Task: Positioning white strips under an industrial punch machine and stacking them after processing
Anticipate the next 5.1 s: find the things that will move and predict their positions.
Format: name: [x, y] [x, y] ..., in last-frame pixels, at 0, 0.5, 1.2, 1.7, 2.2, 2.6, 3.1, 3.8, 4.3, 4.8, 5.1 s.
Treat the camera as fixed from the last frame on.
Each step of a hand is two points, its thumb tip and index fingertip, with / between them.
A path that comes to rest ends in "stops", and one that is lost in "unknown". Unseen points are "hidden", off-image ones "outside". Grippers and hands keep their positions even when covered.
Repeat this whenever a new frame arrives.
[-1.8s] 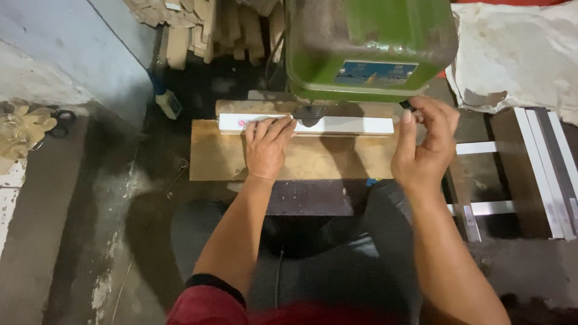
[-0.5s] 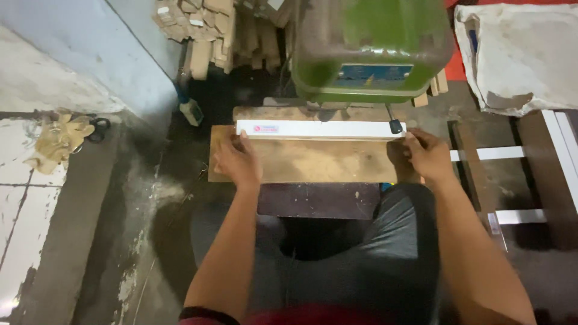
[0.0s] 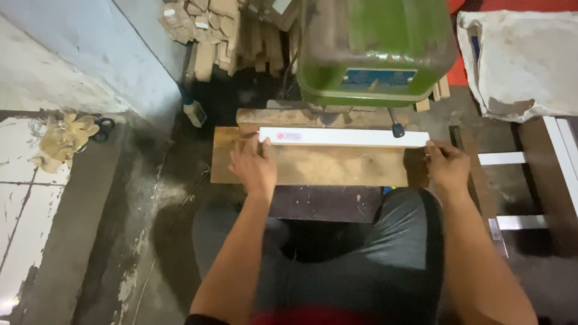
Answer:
white strip with pink label: [344, 137] [360, 134] [362, 131] [357, 132] [358, 134] [360, 133] [360, 133] [360, 131] [359, 133] [365, 134] [368, 134]
machine feed handle with black knobs: [396, 126] [396, 126] [396, 126] [411, 122] [391, 130] [420, 115] [420, 114] [436, 104] [415, 112] [393, 127] [393, 127]
left hand: [266, 140]/[259, 139] [282, 136]/[278, 131] [309, 138]/[293, 117] [311, 141]/[310, 131] [312, 141]/[311, 131] [312, 142]/[309, 130] [311, 140]/[309, 129] [310, 140]/[309, 130] [310, 141]/[309, 130] [282, 130]/[277, 125] [283, 130]/[285, 148]
right hand: [430, 140]/[428, 147] [444, 142]/[440, 144] [449, 133]/[444, 133] [378, 109]/[384, 104] [426, 51]/[439, 21] [413, 132]/[421, 112] [411, 132]/[420, 113] [431, 104]/[428, 92] [407, 40]/[422, 40] [450, 136]/[446, 134] [449, 136]/[442, 140]

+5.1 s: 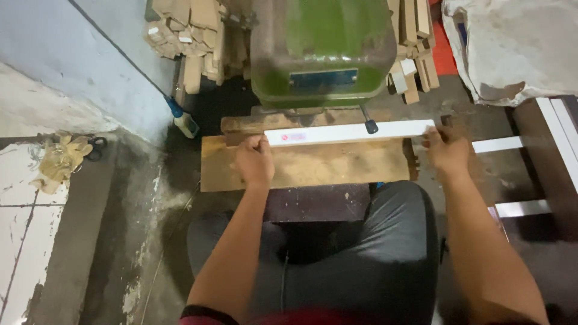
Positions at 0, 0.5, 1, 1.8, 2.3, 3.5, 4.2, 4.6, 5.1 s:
white strip with pink label: [350, 133] [379, 132] [378, 130] [373, 128] [372, 130] [374, 139] [376, 135] stops
machine feed handle with black knobs: [369, 123] [369, 123] [369, 123] [375, 123] [353, 123] [380, 108] [344, 118] [377, 112] [371, 123]
left hand: [264, 136]/[268, 153] [294, 136]/[297, 137] [292, 135]/[294, 133] [292, 135]/[290, 134] [292, 136]/[291, 136] [292, 133]/[290, 135] [293, 134]/[293, 136] stops
right hand: [431, 127]/[425, 132] [462, 132]/[458, 133] [463, 131]/[460, 135] [339, 79]/[335, 90] [395, 51]/[392, 27] [385, 124]/[387, 105] [398, 55]/[395, 43] [375, 113]/[376, 114] [469, 143]/[468, 147]

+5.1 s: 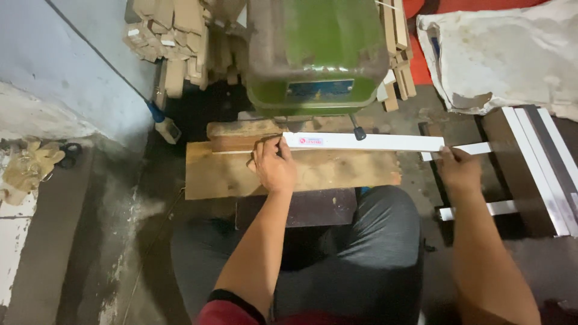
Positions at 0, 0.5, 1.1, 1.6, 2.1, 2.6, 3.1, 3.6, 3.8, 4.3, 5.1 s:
white strip with pink label: [364, 142] [281, 148] [254, 143] stops
machine feed handle with black knobs: [358, 129] [358, 129] [358, 129] [358, 129] [372, 127] [345, 132] [367, 119] [369, 117] [368, 117] [337, 124] [359, 130]
left hand: [281, 140]/[282, 144] [193, 157]/[190, 157] [168, 150]/[166, 151] [247, 145]/[242, 137] [279, 151]/[276, 140] [276, 152]/[276, 139] [278, 150]/[273, 138] [279, 150]/[274, 139] [279, 150]/[274, 138] [279, 149]/[275, 140] [237, 152]/[225, 140]
right hand: [446, 149]/[444, 152] [363, 149]/[367, 156] [333, 142]/[336, 143] [374, 121]/[370, 140] [375, 113]/[374, 114] [375, 49]/[373, 32] [369, 139]/[371, 116] [371, 138]/[372, 115] [370, 136]/[372, 115] [388, 80]/[389, 71] [366, 138]/[359, 142]

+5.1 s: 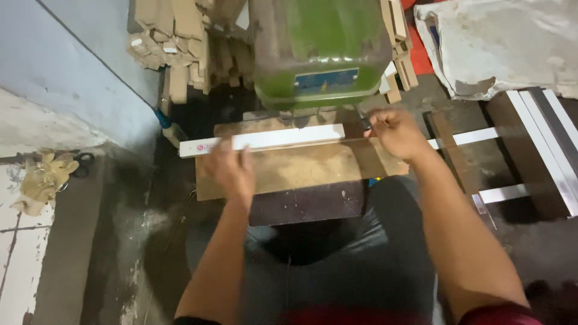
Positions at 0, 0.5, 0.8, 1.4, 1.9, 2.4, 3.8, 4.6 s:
white strip with pink label: [262, 140] [246, 146] [226, 147] stops
machine feed handle with black knobs: [365, 121] [365, 122] [365, 122] [365, 122] [359, 121] [385, 98] [377, 104] [353, 123]
left hand: [245, 150]/[233, 139] [173, 154]/[163, 157] [153, 159]/[137, 160] [162, 157]/[133, 157] [299, 159]/[293, 139] stops
right hand: [372, 128]/[365, 132] [328, 144]/[326, 143] [309, 142]/[307, 141] [316, 140]/[316, 139] [360, 126]/[360, 134] [338, 44]/[334, 51] [379, 125]/[383, 102] [388, 47]/[387, 37]

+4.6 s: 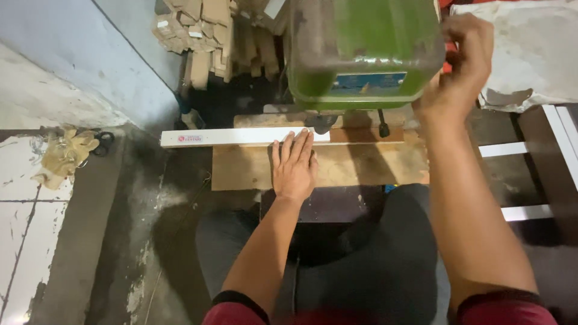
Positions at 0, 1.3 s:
left hand: [314, 156]/[311, 133] [177, 141]/[166, 141]
right hand: [434, 47]/[434, 37] [334, 138]/[333, 142]

